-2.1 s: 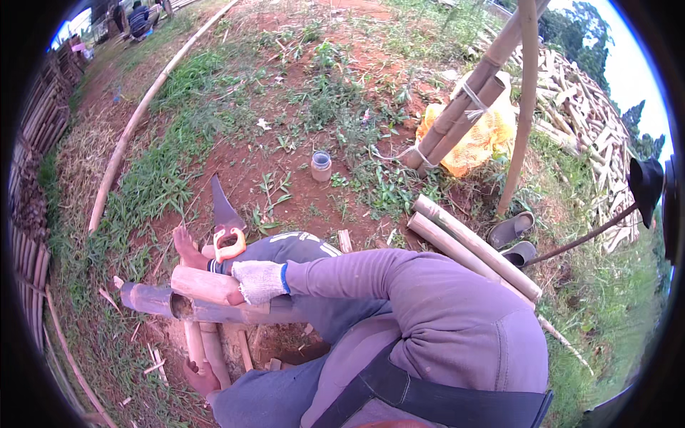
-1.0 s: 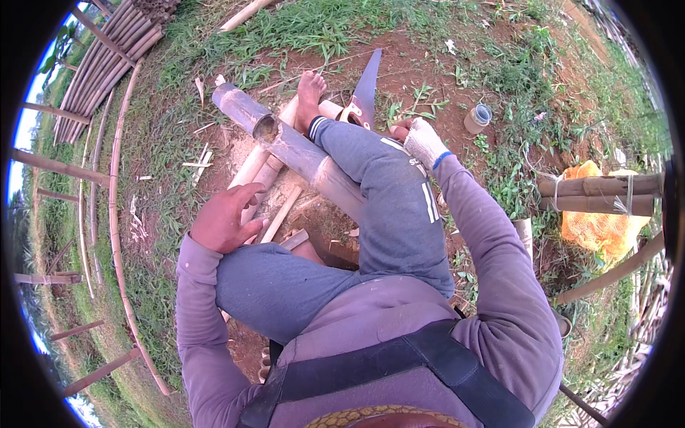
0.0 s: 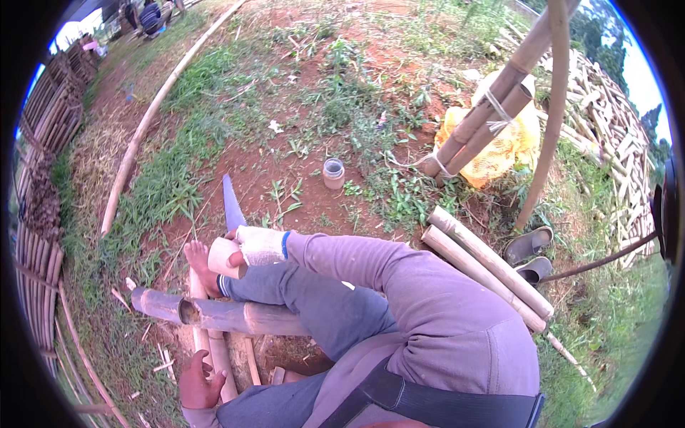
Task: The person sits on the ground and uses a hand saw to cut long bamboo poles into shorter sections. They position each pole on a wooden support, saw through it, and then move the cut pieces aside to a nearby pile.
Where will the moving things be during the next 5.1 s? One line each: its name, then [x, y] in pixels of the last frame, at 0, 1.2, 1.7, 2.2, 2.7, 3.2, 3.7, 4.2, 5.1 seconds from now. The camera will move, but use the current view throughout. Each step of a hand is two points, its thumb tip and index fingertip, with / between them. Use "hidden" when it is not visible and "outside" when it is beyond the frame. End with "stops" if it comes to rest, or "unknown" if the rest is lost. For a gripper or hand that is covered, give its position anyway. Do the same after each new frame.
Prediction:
long thick pale bamboo pole: [224, 369] [232, 411] [239, 415] outside [165, 401] [211, 375] [202, 380] stops
thin split bamboo strip: [253, 362] [253, 362] [253, 362] [253, 362] [253, 362] [253, 362] outside outside [220, 394]
left hand: [226, 375]/[206, 352] [246, 400]/[231, 404] [250, 406]/[228, 402] unknown
right hand: [235, 264]/[231, 244] [312, 287]/[301, 268] [308, 278]/[300, 263] [308, 282]/[300, 266] [312, 288]/[301, 271] [214, 271]/[201, 254] [268, 306]/[252, 296] [281, 319]/[263, 313] [213, 313]/[194, 311]

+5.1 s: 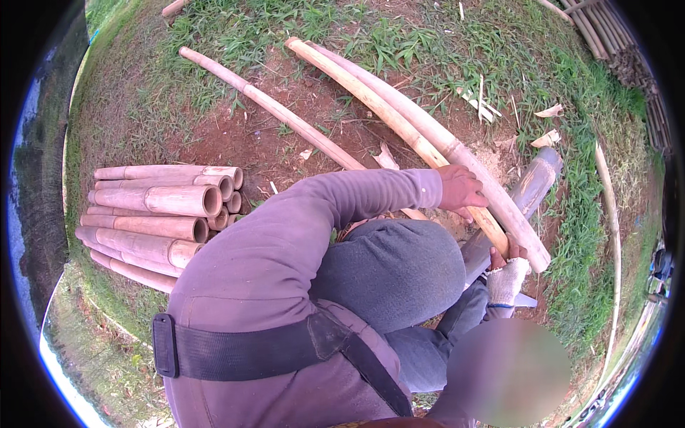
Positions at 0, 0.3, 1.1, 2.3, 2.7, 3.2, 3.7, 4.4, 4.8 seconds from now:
long thick pale bamboo pole: [441, 137] [445, 139] [460, 156] [447, 146] [446, 145] [448, 146] [446, 145] [442, 142] [446, 148]
thin split bamboo strip: [412, 137] [449, 151] [483, 184] [462, 162] [459, 160] [457, 157] [451, 153] [364, 165] [364, 165]
hand saw with orange handle: [523, 301] [523, 301] [501, 290] [514, 294] [509, 291] [512, 278] [519, 270] [505, 286] [510, 283]
left hand: [465, 223]/[480, 202] [472, 207]/[487, 190] [464, 182]/[482, 171] [466, 180]/[484, 170] [466, 181]/[484, 170] [466, 180]/[486, 171] [463, 181]/[481, 170] [445, 166]/[469, 144] [452, 176]/[473, 157]
right hand: [493, 249]/[510, 233] [498, 237]/[517, 221] [474, 275]/[473, 275] [469, 320]/[479, 319] [465, 319]/[470, 321] [469, 308]/[472, 312] [477, 297]/[480, 301] [467, 319]/[468, 321] [475, 318]/[477, 318]

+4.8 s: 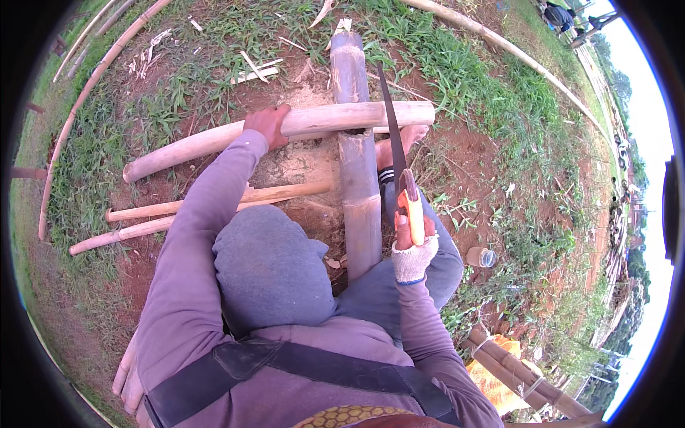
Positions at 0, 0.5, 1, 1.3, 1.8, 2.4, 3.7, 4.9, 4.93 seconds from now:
hand saw with orange handle: [399, 160] [403, 164] [403, 168] [401, 163] [396, 136] [405, 174] [398, 139] [395, 129] [397, 141]
right hand: [402, 216]/[409, 214] [410, 216]/[425, 199] [409, 222]/[426, 207] [407, 221]/[423, 208] [404, 185]/[416, 173] [412, 223]/[422, 208] [408, 192]/[419, 181] [404, 167]/[410, 157] [407, 190]/[415, 177]

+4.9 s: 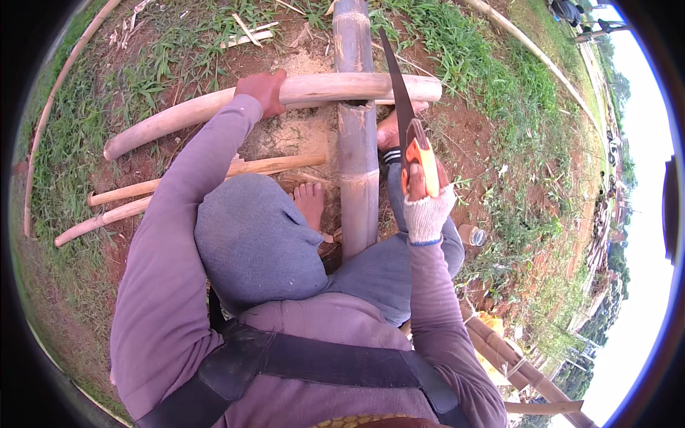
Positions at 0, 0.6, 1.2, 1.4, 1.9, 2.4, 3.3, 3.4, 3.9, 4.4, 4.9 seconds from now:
long thick pale bamboo pole: [262, 94] [263, 91] [268, 90] [268, 88] [266, 89] [268, 87] [272, 92] [275, 90] [279, 85] stops
hand saw with orange handle: [407, 116] [411, 151] [413, 98] [417, 136] [415, 128] [411, 137] [411, 110] [414, 105] [411, 83] [407, 80] [408, 78]
left hand: [283, 107]/[280, 82] [280, 102]/[278, 77] [282, 104]/[279, 79] [279, 102]/[277, 76] [278, 104]/[276, 78] [275, 103]/[279, 80] [309, 109]/[310, 82] [309, 109]/[310, 81] [307, 105]/[309, 75] stops
right hand: [414, 167]/[421, 154] [414, 200]/[423, 184] [421, 142]/[438, 129] [422, 193]/[443, 175] [421, 176]/[440, 160] [416, 193]/[431, 176] [419, 158]/[429, 147] [420, 156]/[432, 144] [409, 136]/[428, 127] [404, 140]/[415, 143] [406, 124]/[418, 118]

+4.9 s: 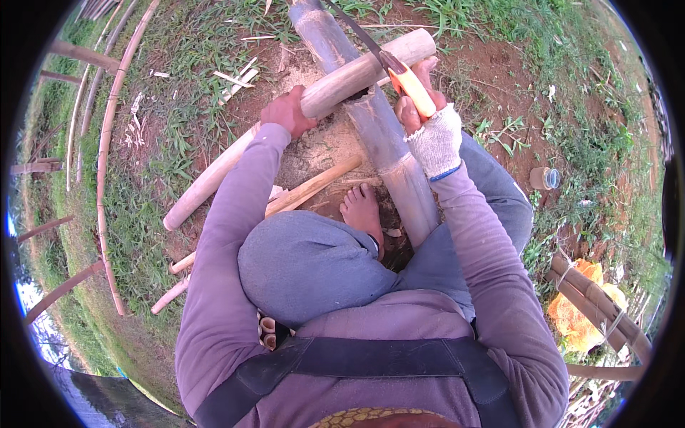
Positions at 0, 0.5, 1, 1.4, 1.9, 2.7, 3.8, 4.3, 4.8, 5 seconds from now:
hand saw with orange handle: [381, 53] [377, 48] [384, 51] [386, 56] [387, 53] [447, 173] [423, 120] [431, 131] [441, 147] [398, 74]
left hand: [313, 123]/[300, 95] [326, 117]/[312, 88] [325, 119]/[312, 94] [324, 118]/[312, 91] [324, 119]/[314, 90] [316, 121]/[315, 94] [324, 115]/[309, 93] [323, 114]/[310, 92] [327, 114]/[310, 93] [329, 117]/[316, 92]
right hand: [407, 101]/[417, 87] [406, 94]/[418, 86] [414, 104]/[428, 99] [417, 111]/[430, 107] [420, 114]/[432, 109] [461, 238]/[476, 223] [453, 184]/[469, 155] [457, 187]/[468, 159] [462, 203]/[476, 176] [426, 129]/[438, 107]

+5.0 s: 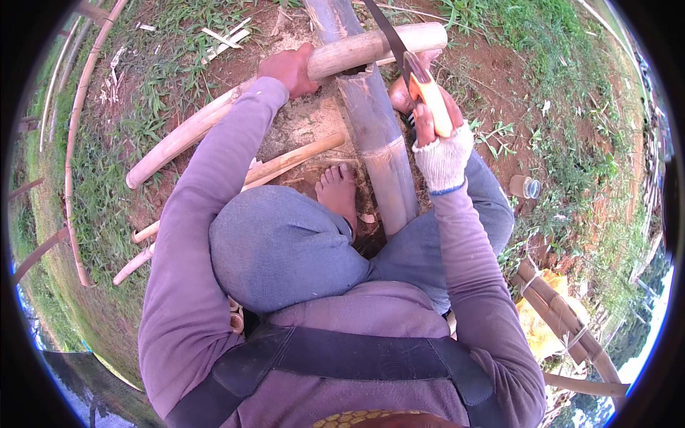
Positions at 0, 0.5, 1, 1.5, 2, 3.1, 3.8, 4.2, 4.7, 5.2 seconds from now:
hand saw with orange handle: [402, 56] [403, 49] [398, 47] [435, 135] [397, 47] [390, 39] [422, 136] [413, 105] [420, 130] [403, 62]
left hand: [316, 89]/[306, 62] [310, 85]/[310, 57] [308, 87]/[312, 53] [318, 84]/[315, 51] [324, 82]/[311, 51] [327, 78]/[315, 51] [321, 77]/[305, 52] [323, 81]/[309, 54] [323, 80]/[308, 53] [316, 80]/[308, 52]
right hand: [422, 117]/[438, 97] [423, 110]/[437, 92] [419, 102]/[432, 84] [450, 190]/[462, 166] [416, 98]/[427, 78] [415, 105]/[428, 86] [439, 193]/[448, 166] [429, 169]/[442, 146] [431, 184]/[442, 160] [410, 126]/[426, 107]

